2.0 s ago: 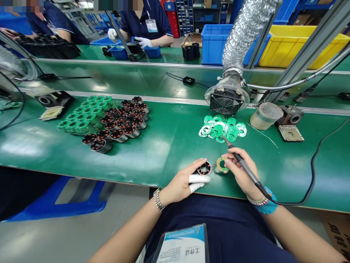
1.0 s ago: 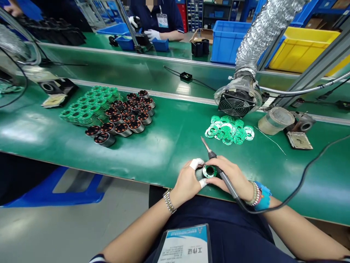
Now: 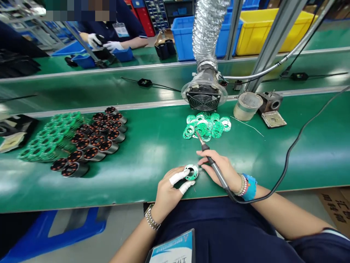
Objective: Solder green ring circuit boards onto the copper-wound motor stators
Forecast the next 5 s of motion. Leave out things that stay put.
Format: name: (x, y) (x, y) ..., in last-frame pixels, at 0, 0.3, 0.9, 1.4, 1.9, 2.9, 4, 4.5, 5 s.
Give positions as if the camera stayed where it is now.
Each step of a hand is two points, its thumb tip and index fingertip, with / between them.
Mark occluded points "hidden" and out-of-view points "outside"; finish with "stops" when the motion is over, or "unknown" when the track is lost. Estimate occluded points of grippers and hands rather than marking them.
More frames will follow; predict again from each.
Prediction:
soldering iron: (215, 167) (211, 166) (209, 165) (212, 165) (209, 166) (206, 171) (222, 177) (219, 180) (212, 172)
left hand: (191, 182)/(190, 172) (191, 183)/(190, 172) (190, 183)/(186, 168) (189, 184)/(189, 170) (188, 183)/(189, 172) (186, 171)/(186, 171) (183, 172)/(182, 175) stops
right hand: (203, 165)/(199, 153) (199, 168)/(196, 154) (200, 169)/(195, 153) (199, 169)/(196, 153) (199, 168)/(193, 152) (191, 174)/(185, 164) (207, 177)/(198, 174) (203, 179)/(194, 178) (199, 172)/(190, 168)

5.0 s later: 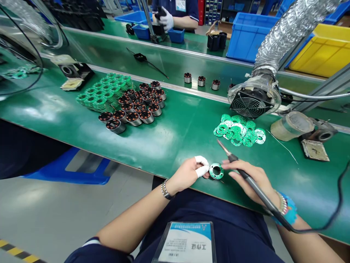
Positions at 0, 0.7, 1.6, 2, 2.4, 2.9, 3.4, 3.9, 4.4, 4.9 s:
soldering iron: (250, 181) (240, 185) (261, 198) (267, 207) (266, 205) (240, 181) (240, 190) (235, 187) (271, 211) (269, 211)
copper-wound motor stator: (216, 173) (220, 175) (220, 174) (220, 175) (220, 175) (220, 174) (223, 178) stops
green ring circuit board: (217, 171) (220, 173) (221, 172) (220, 173) (221, 173) (220, 172) (224, 175) (220, 174) (223, 176) (223, 175)
left hand: (211, 168)/(209, 170) (215, 174)/(213, 176) (216, 176)/(212, 177) (214, 175)/(212, 176) (214, 175)/(212, 176) (216, 174)/(212, 176) (218, 180)/(216, 179) (220, 177)/(216, 178) (217, 177)/(215, 177) (216, 177)/(214, 178)
right hand: (233, 175)/(226, 168) (223, 179)/(223, 165) (241, 189)/(236, 177) (243, 195)/(234, 190) (243, 194)/(234, 188) (227, 179)/(221, 168) (223, 185)/(226, 170) (224, 177)/(218, 172) (250, 199)/(241, 190) (245, 198)/(237, 191)

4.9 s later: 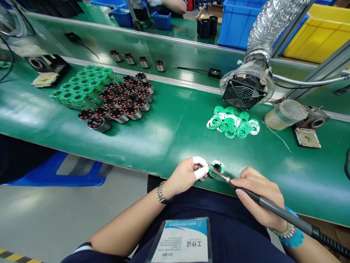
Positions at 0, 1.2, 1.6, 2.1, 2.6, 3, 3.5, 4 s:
soldering iron: (262, 202) (265, 191) (236, 181) (233, 176) stops
left hand: (210, 170)/(208, 172) (210, 170)/(208, 171) (210, 168)/(207, 169) (208, 169)/(208, 168) (201, 170)/(204, 165) (209, 163)/(207, 171) (204, 168)/(204, 167) (214, 166)/(206, 170)
right hand: (239, 190)/(230, 184) (242, 180)/(238, 171) (218, 173)/(219, 162) stops

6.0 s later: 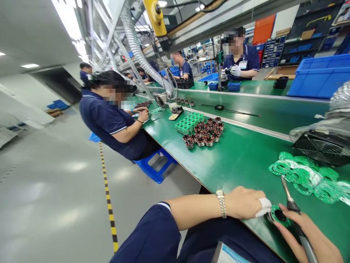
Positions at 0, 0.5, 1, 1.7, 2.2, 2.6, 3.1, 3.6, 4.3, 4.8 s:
soldering iron: (302, 237) (301, 239) (302, 243) (310, 250) (306, 245) (307, 245) (307, 246) outside outside outside
copper-wound motor stator: (278, 218) (289, 215) (290, 219) (294, 221) (297, 220) (300, 220) (302, 221) (293, 186) (274, 117) (247, 122)
green ring circuit board: (281, 215) (291, 213) (292, 216) (296, 219) (299, 217) (301, 217) (304, 218) (296, 184) (275, 115) (247, 120)
left hand: (270, 213)/(266, 209) (276, 209)/(266, 212) (279, 203)/(274, 203) (271, 210)/(265, 215) (267, 207)/(263, 214) (272, 211)/(268, 208) (278, 208)/(270, 200) (278, 201)/(274, 183) (263, 125)/(255, 117) (214, 135)/(212, 127)
right hand: (276, 225)/(278, 211) (279, 224)/(278, 213) (280, 224)/(279, 211) (286, 227)/(285, 213) (283, 226)/(282, 212) (282, 225)/(282, 212) (282, 227)/(283, 213) outside outside (335, 204)/(342, 193)

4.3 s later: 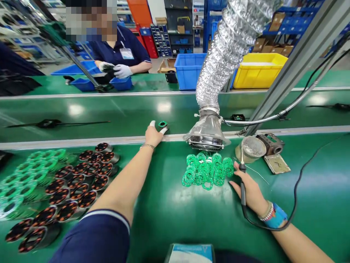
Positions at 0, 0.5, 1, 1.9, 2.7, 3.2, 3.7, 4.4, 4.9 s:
soldering iron: (243, 188) (235, 186) (234, 188) (227, 193) (224, 248) (224, 256) (244, 253) (245, 242) (244, 242)
copper-wound motor stator: (162, 126) (77, 212) stops
green ring circuit board: (162, 124) (73, 211) stops
copper-wound motor stator: (89, 201) (81, 198) (99, 202) (179, 215) (182, 233) (186, 246) (184, 235) (189, 228) (188, 229)
green ring circuit board: hidden hidden hidden (217, 176) (206, 223) (202, 228) (206, 226) stops
left hand: (166, 130)/(155, 122) (86, 192)/(75, 178) (102, 209)/(104, 203) (187, 232)/(171, 209) (187, 260)/(182, 234) outside/(189, 244) (190, 257)/(186, 234) (192, 248)/(190, 226) (192, 246)/(190, 226)
right hand: (233, 181)/(231, 173) (225, 181)/(225, 170) (225, 184)/(225, 175) (219, 189)/(216, 183) (208, 244)/(204, 234) (207, 249)/(204, 244) (224, 240)/(218, 237) (227, 241)/(222, 236) (227, 241)/(221, 236)

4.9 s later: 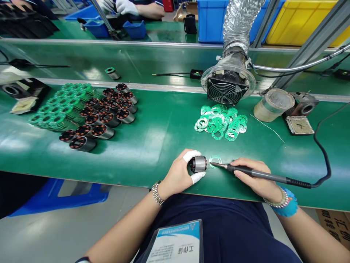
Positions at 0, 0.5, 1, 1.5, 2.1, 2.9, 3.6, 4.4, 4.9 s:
soldering iron: (253, 172) (256, 171) (257, 177) (248, 174) (242, 168) (220, 172) (221, 165) (228, 163) (229, 180)
copper-wound motor stator: (199, 164) (198, 164) (198, 164) (204, 172) (204, 172) (201, 171) (202, 173) stops
green ring circuit board: (215, 162) (215, 162) (215, 162) (222, 167) (217, 160) (205, 169) stops
left hand: (202, 172)/(202, 156) (202, 172)/(202, 157) (202, 173)/(201, 157) (210, 183)/(206, 162) (210, 182)/(204, 164) (206, 180)/(198, 172) (206, 181)/(200, 167) (204, 179)/(205, 161) (203, 179)/(201, 161)
right hand: (235, 171)/(230, 167) (238, 170)/(234, 165) (236, 171)/(230, 165) (224, 173)/(226, 158) (217, 166)/(219, 152) (203, 182)/(202, 161) (205, 182)/(202, 162) (212, 161)/(211, 153) (220, 173)/(213, 167)

